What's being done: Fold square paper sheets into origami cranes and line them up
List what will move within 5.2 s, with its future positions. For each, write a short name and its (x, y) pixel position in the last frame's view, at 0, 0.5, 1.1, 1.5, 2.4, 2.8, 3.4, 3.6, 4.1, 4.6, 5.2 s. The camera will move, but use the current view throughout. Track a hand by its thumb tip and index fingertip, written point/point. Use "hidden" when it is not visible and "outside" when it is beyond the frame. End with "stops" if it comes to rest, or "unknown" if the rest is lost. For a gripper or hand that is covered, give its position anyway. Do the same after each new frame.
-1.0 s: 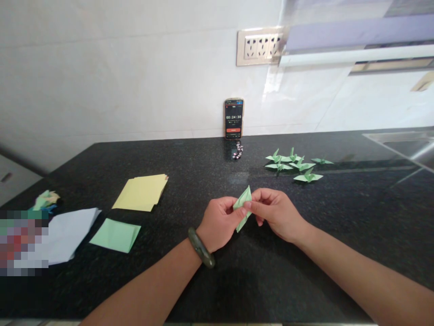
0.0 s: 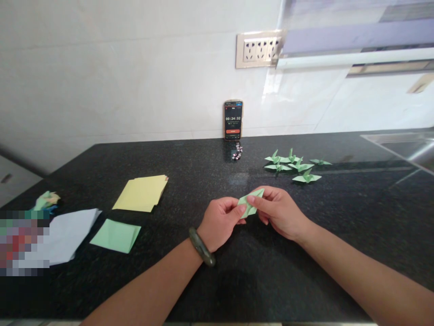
partly folded green paper crane: (250, 205) (248, 205) (246, 206) (247, 210) (248, 209) (247, 210) (244, 208) (244, 203) (241, 204) stops
left hand: (249, 205)/(250, 211) (246, 209)/(250, 211) (249, 206)/(246, 202) (250, 207)/(246, 204) (248, 208)/(247, 207) (245, 207)/(246, 208) (243, 203)/(243, 207) (243, 200)/(240, 203) (242, 200)/(239, 201) (245, 201)/(240, 201) (250, 210)/(244, 202)
right hand: (248, 197)/(248, 202) (251, 192)/(251, 196) (248, 203)/(250, 203) (248, 205)/(249, 205) (250, 207)/(247, 202) (247, 206)/(247, 208) (247, 204)/(244, 201) (250, 201)/(251, 195) (245, 214)/(241, 212) (246, 208)/(243, 212) (246, 206)/(246, 209)

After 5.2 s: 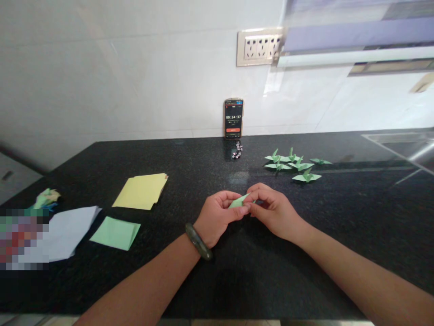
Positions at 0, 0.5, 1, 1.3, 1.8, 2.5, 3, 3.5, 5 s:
partly folded green paper crane: (238, 202) (245, 196) (242, 199) (240, 198) (238, 199) (237, 203) (240, 206) (248, 201) (244, 198)
left hand: (250, 208)/(244, 200) (250, 206)/(244, 198) (247, 204)/(248, 205) (246, 202)/(246, 201) (247, 203)/(244, 199) (246, 201)/(242, 207) (243, 196)/(242, 202) (249, 202)/(247, 204) (248, 207)/(247, 208)
right hand: (245, 205)/(245, 207) (246, 201)/(248, 204) (245, 200)/(249, 201) (247, 204)/(244, 203) (248, 205)/(244, 207) (247, 209)/(244, 214) (245, 206)/(246, 213) (250, 196)/(251, 204) (253, 202)/(252, 207)

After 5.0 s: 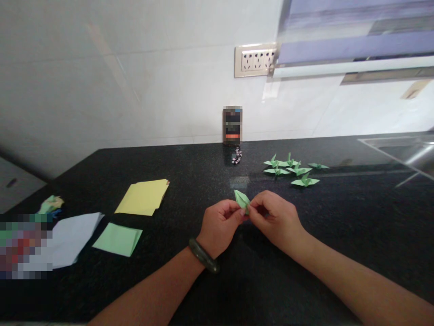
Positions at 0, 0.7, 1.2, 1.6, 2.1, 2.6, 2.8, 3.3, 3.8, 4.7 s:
left hand: (248, 212)/(247, 213) (244, 209)/(244, 211) (241, 208)/(245, 213) (241, 209)/(243, 212) (243, 209)/(243, 211) (242, 209)/(243, 207) (240, 206)/(243, 205) (242, 210)/(247, 211) (241, 212)/(248, 212) (245, 213)/(248, 206)
right hand: (252, 207)/(252, 212) (248, 207)/(244, 211) (247, 208)/(243, 213) (248, 209)/(242, 210) (248, 210)/(242, 209) (249, 208)/(241, 199) (251, 207)/(243, 201) (254, 207)/(246, 207) (252, 208)/(244, 208) (247, 207)/(247, 216)

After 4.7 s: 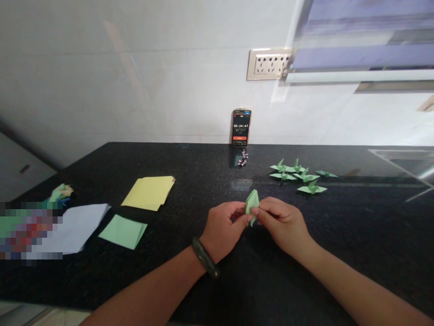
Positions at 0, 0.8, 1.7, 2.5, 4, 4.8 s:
partly folded green paper crane: (252, 206) (249, 210) (252, 219) (244, 208) (243, 205) (241, 208)
left hand: (251, 216)/(254, 209) (252, 213)/(250, 220) (257, 218)/(258, 231) (251, 206)/(251, 214) (252, 210)/(251, 208) (250, 210)/(251, 208)
right hand: (253, 210)/(253, 219) (251, 206)/(252, 218) (251, 217)/(248, 215) (256, 202)/(257, 212) (259, 218)/(261, 221) (252, 210)/(257, 224)

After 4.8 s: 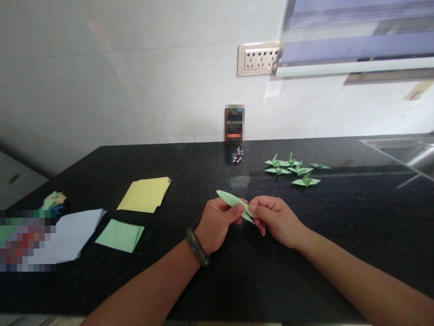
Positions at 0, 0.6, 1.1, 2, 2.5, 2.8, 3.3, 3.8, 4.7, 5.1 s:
partly folded green paper crane: (237, 205) (234, 202) (232, 201) (244, 201) (246, 204) (244, 203) (247, 204) (247, 203) (249, 218) (245, 212)
left hand: (245, 206)/(247, 204) (242, 201)/(242, 205) (241, 200)/(242, 202) (248, 207)/(247, 211) (247, 207)/(254, 207) (248, 207)/(251, 206) (247, 208)/(245, 222) (250, 210)/(247, 225) (251, 210)/(250, 233) (254, 216)/(251, 215)
right hand: (247, 206)/(252, 219) (248, 211)/(245, 210) (248, 211)/(242, 211) (256, 194)/(257, 201) (249, 202)/(249, 203) (249, 204)/(252, 207) (249, 204)/(251, 207) (250, 203)/(251, 210) (249, 214)/(248, 212) (250, 208)/(251, 210)

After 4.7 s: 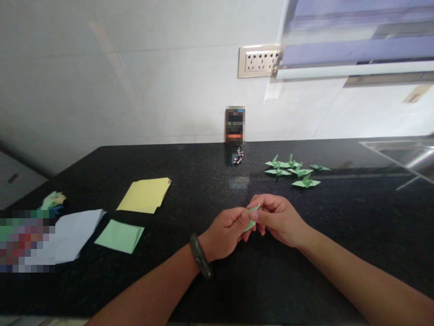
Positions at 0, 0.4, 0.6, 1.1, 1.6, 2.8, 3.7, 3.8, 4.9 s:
partly folded green paper crane: (250, 219) (245, 213) (245, 209) (244, 210) (246, 212) (247, 213) (247, 213) (247, 211) (252, 204)
left hand: (251, 211)/(251, 234) (255, 217)/(252, 216) (249, 211)/(248, 214) (247, 211)/(247, 212) (252, 215)/(249, 216) (247, 209)/(248, 218) (247, 210)/(248, 215) (248, 211)/(248, 214) (250, 208)/(253, 220)
right hand: (250, 215)/(248, 213) (251, 209)/(252, 211) (249, 213)/(246, 208) (254, 210)/(251, 211) (256, 212)/(255, 216) (249, 213)/(251, 216) (251, 206)/(253, 213) (252, 204)/(255, 212) (253, 198)/(254, 209)

